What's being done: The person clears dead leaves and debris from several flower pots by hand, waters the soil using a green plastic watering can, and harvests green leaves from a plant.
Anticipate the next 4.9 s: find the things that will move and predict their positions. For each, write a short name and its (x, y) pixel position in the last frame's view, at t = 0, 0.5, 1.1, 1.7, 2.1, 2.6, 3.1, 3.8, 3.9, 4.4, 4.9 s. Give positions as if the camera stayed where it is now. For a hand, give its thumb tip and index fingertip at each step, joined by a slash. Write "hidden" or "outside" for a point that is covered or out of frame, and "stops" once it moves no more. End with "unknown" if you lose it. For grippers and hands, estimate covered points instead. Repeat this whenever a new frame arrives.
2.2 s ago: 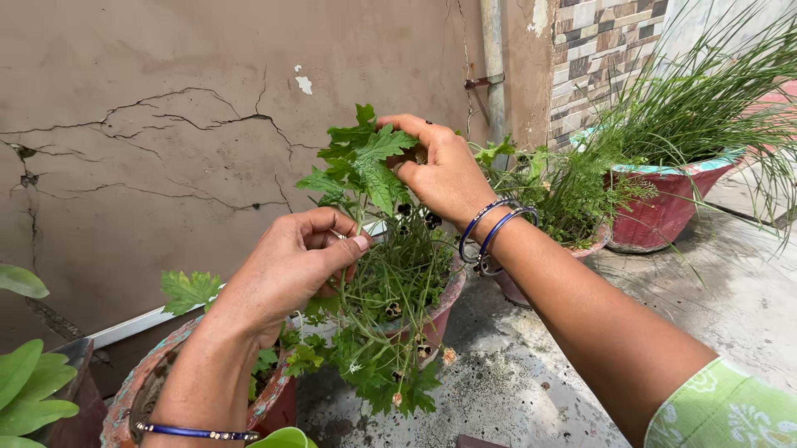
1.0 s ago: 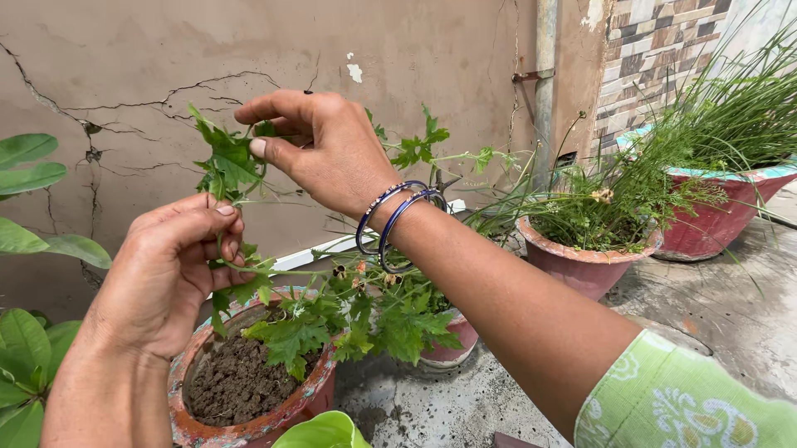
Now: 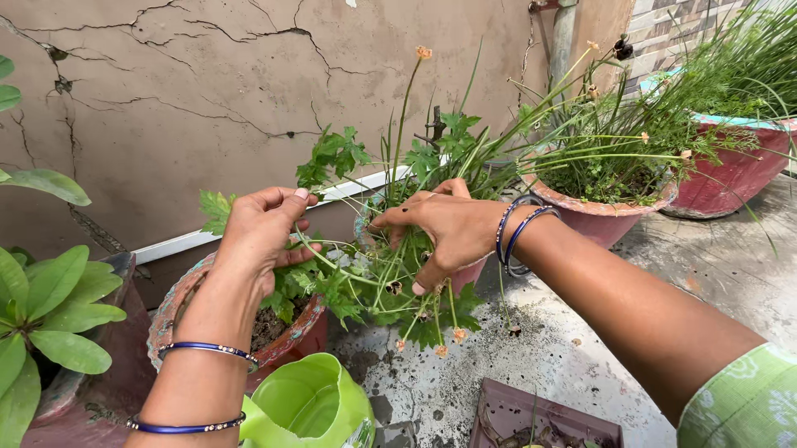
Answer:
leafy green vine with lobed leaves: (326, 255) (359, 253) (364, 261) (357, 261) (366, 262) (361, 280) (344, 270) (348, 282) (355, 289) (365, 290) (358, 291)
left hand: (303, 191)/(315, 205) (333, 216)/(336, 200) (363, 259)/(371, 266) (341, 257)/(350, 272) (357, 245)/(366, 255) (368, 289)/(366, 289) (319, 286)/(325, 281) (356, 228)/(362, 221) (369, 203)/(384, 186) (381, 231)/(385, 228) (354, 235)/(368, 229)
right hand: (427, 292)/(373, 228) (407, 244)/(396, 221) (426, 257)/(390, 210) (443, 212)/(416, 211) (445, 263)/(423, 254) (452, 235)/(425, 232) (467, 201)/(445, 188) (433, 210)/(413, 228) (431, 197)/(416, 222) (420, 236)/(409, 237) (449, 231)/(409, 225)

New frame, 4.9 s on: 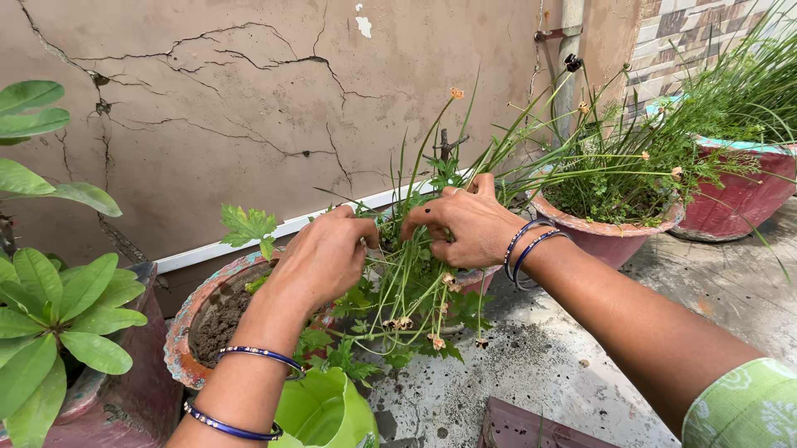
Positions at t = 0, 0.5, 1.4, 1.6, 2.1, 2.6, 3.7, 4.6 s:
leafy green vine with lobed leaves: (359, 305) (363, 307) (343, 307) (333, 307) (327, 297) (317, 292) (275, 305) (304, 309)
left hand: (357, 250)/(370, 245) (376, 290)/(379, 284) (319, 272)/(316, 244) (276, 254)/(279, 238) (293, 262)/(274, 252) (301, 271)/(283, 261) (219, 241)/(212, 247) (249, 296)/(224, 289)
right hand: (449, 248)/(410, 242) (419, 286)/(432, 281) (426, 263)/(405, 241) (431, 269)/(411, 265) (381, 251)/(388, 250) (350, 209)/(342, 213) (291, 292)/(306, 295) (367, 281)/(368, 273)

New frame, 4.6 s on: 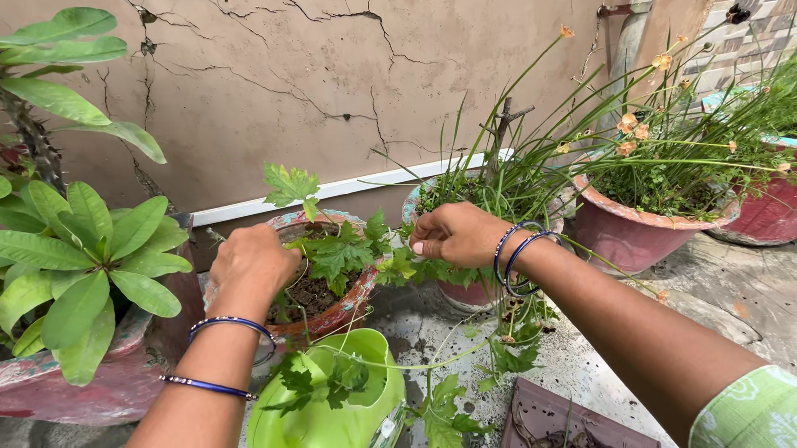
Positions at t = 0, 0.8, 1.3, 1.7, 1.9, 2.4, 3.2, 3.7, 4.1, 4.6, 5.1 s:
leafy green vine with lobed leaves: (349, 274) (395, 278) (403, 282) (407, 284) (408, 286) (405, 294) (405, 304) stops
left hand: (294, 255)/(268, 246) (515, 281)/(516, 303) (532, 312)/(520, 321) (529, 318)/(531, 327) (517, 329)/(517, 340) (478, 312)/(474, 323) (439, 313)/(436, 319) (442, 297)/(439, 307) (430, 291)/(427, 302) (420, 290)/(417, 301) (409, 280)/(410, 290)
right hand: (418, 251)/(416, 244) (471, 255)/(460, 214) (492, 237)/(523, 178) (519, 277)/(503, 222) (526, 279)/(500, 232) (495, 266)/(498, 204) (506, 347)/(502, 333) (501, 342)/(494, 321) (479, 317)/(465, 313) (487, 308)/(464, 307) (473, 319)/(441, 323)

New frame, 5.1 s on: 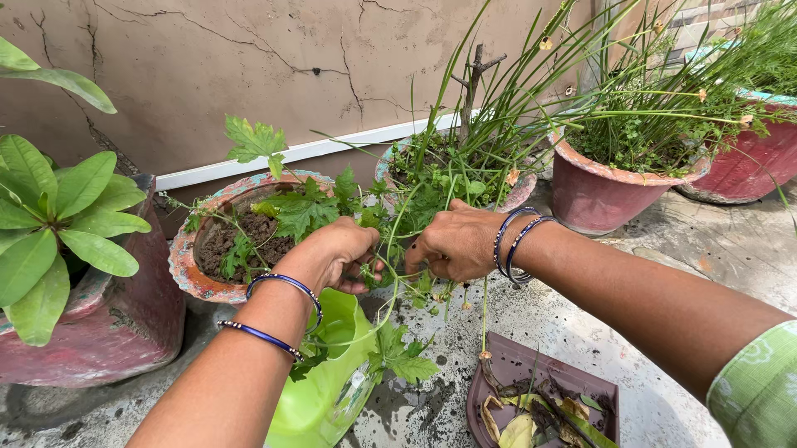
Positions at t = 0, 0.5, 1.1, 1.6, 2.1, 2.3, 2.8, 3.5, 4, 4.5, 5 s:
left hand: (379, 239)/(381, 249) (374, 232)/(373, 240) (381, 239)/(376, 248) (391, 233)/(393, 226) (458, 277)/(452, 278) (446, 275)/(447, 278) (418, 268)/(427, 265) (375, 268)/(408, 245) (352, 268)/(381, 242) (409, 269)/(451, 240) (445, 273)/(449, 259)
right hand: (441, 274)/(409, 279) (455, 262)/(436, 269) (458, 257)/(449, 263) (461, 281)/(462, 280) (479, 277)/(472, 272) (477, 273)/(463, 275) (457, 255)/(453, 261) (504, 288)/(498, 281) (509, 226)/(510, 223) (456, 223)/(455, 214) (501, 238)/(463, 235)

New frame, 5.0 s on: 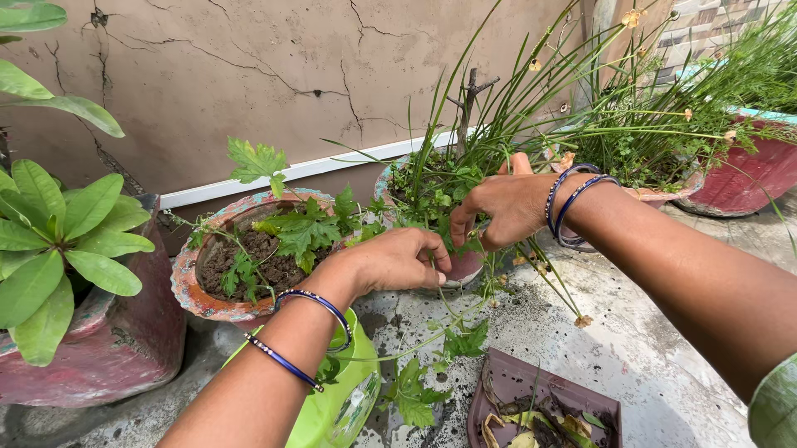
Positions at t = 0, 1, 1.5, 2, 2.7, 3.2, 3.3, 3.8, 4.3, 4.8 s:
leafy green vine with lobed leaves: (380, 274) (384, 276) (373, 265) (371, 258) (390, 273) (386, 269) (383, 269) (371, 264) (338, 241) (338, 235)
left hand: (442, 289)/(446, 274) (406, 288)/(415, 286) (380, 289)/(386, 286) (394, 250)/(417, 229) (507, 309)/(507, 297) (467, 299)/(467, 297) (463, 300)/(459, 296) (421, 333)/(441, 318) (348, 233)/(351, 229) (372, 237)/(367, 235)
right hand: (495, 254)/(459, 250) (484, 285)/(483, 281) (498, 261)/(487, 260) (538, 259)/(514, 278) (534, 308)/(529, 305) (500, 304)/(486, 309) (498, 298)/(493, 307) (533, 327)/(473, 295) (469, 279)/(443, 248) (423, 277)/(402, 252)

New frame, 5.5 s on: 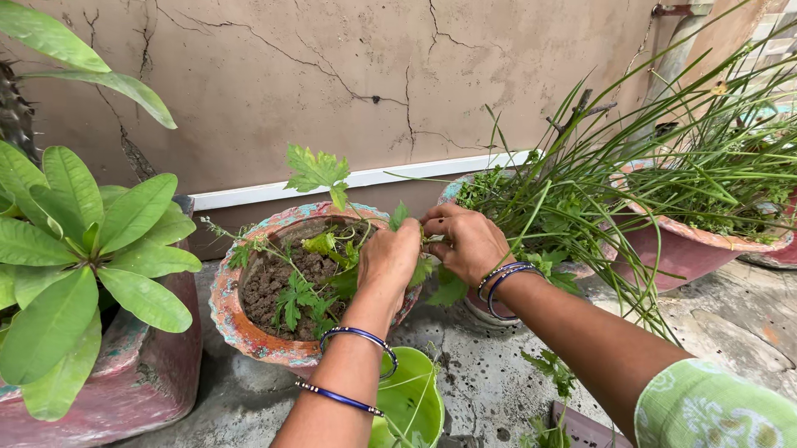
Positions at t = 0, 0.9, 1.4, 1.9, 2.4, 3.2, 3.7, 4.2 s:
leafy green vine with lobed leaves: (380, 268) (401, 292) (454, 324) (474, 302) (504, 301) (450, 296) (382, 287) (357, 262)
left hand: (409, 230)/(407, 253) (445, 268)/(429, 255) (568, 352)/(554, 350) outside (644, 377)/(626, 351) (471, 309)/(509, 310) (331, 288)/(374, 258) (328, 223)/(306, 146)
right hand: (431, 253)/(422, 235) (473, 300)/(449, 259) (607, 419)/(549, 344) (615, 357)/(593, 323) (613, 322)/(595, 299) (552, 336)/(533, 321) (469, 311)/(458, 306) (361, 249)/(367, 254)

